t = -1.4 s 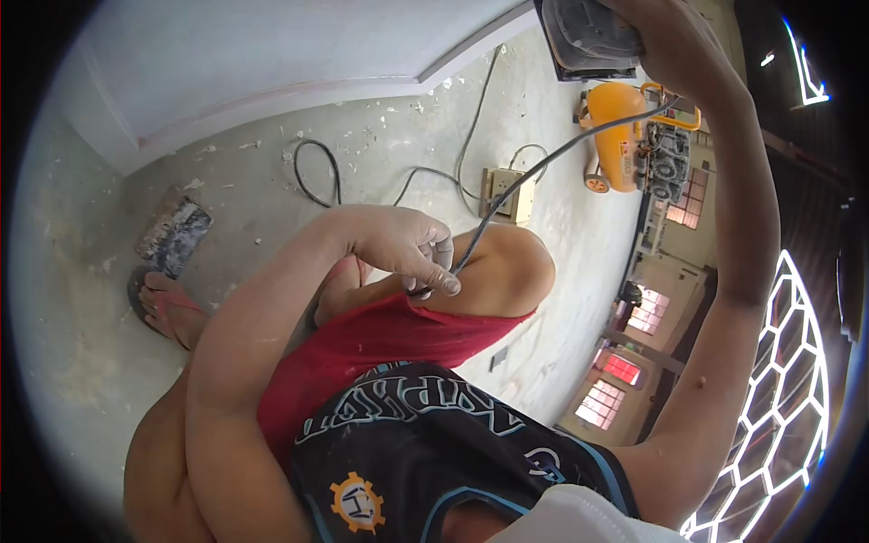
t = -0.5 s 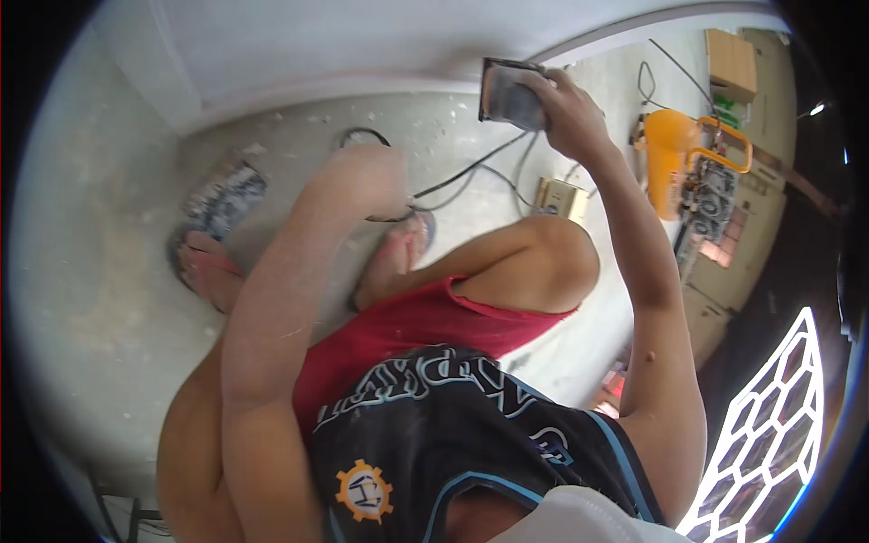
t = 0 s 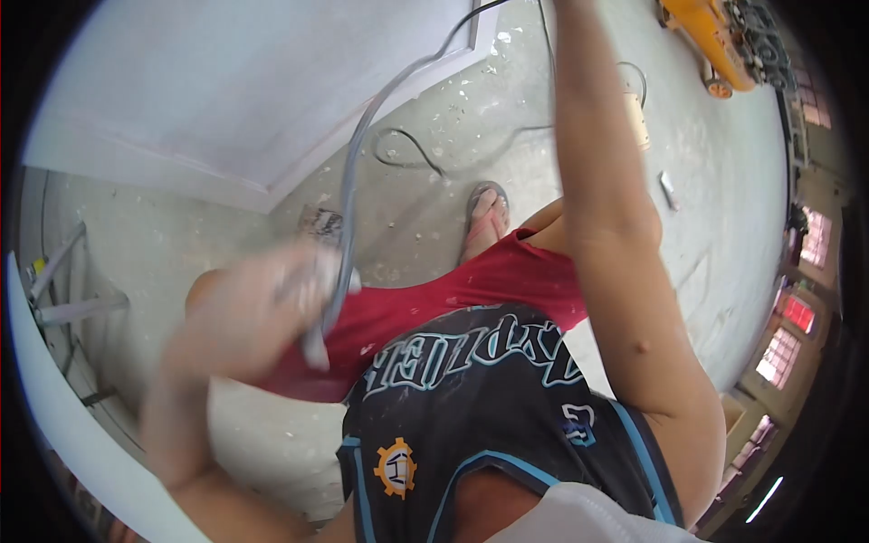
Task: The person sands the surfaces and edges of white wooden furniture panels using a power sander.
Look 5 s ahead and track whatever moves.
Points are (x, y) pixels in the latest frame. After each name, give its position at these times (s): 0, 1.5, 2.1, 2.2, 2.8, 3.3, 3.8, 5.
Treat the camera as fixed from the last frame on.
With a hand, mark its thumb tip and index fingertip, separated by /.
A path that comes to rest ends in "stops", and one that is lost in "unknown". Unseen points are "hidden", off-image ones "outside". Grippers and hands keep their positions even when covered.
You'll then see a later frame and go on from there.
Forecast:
grey and orange power sander: hidden (387, 89) (358, 76) (379, 86) (261, 180) (110, 71) (63, 262) hidden
right hand: outside (380, 116)/(437, 101) (349, 114)/(415, 87) (368, 111)/(426, 100) (259, 219)/(312, 171) (113, 120)/outside (97, 277)/(54, 248) unknown

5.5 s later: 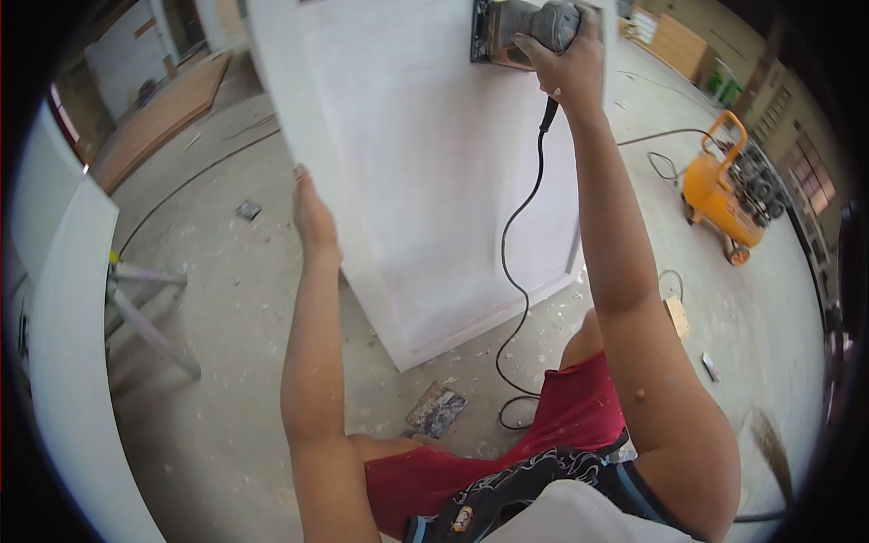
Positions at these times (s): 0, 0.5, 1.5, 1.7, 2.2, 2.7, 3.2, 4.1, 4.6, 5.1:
grey and orange power sander: (523, 31) (597, 140) (696, 335) (699, 323) (684, 320) hidden hidden (612, 383) (626, 389) (626, 389)
wide putty-stained scraper: (436, 410) (436, 410) (436, 410) (436, 410) (436, 410) (436, 410) (389, 420) (458, 394) (506, 398) (565, 338)
small metal scraper with wooden grip: (723, 435) (723, 435) (723, 435) (723, 435) (723, 435) (723, 435) (723, 435) (723, 435) (600, 490) (640, 354)
left hand: (298, 168)/(319, 165) (298, 162)/(302, 164) (285, 130)/(261, 149) (273, 142)/(248, 160) (256, 57)/(211, 31) (424, 363)/(423, 347) (392, 414)/(385, 392) (467, 380)/(465, 369) (518, 364)/(510, 361) (578, 303)/(573, 303)
right hand: (526, 40)/(580, 5) (600, 148)/(628, 121) (695, 340)/(703, 320) (704, 322)/(714, 307) (694, 315)/(706, 301) (684, 326)/(692, 322) (659, 330)/(672, 326) (610, 389)/(625, 368) (598, 480)/(618, 474) (663, 355)/(665, 351)

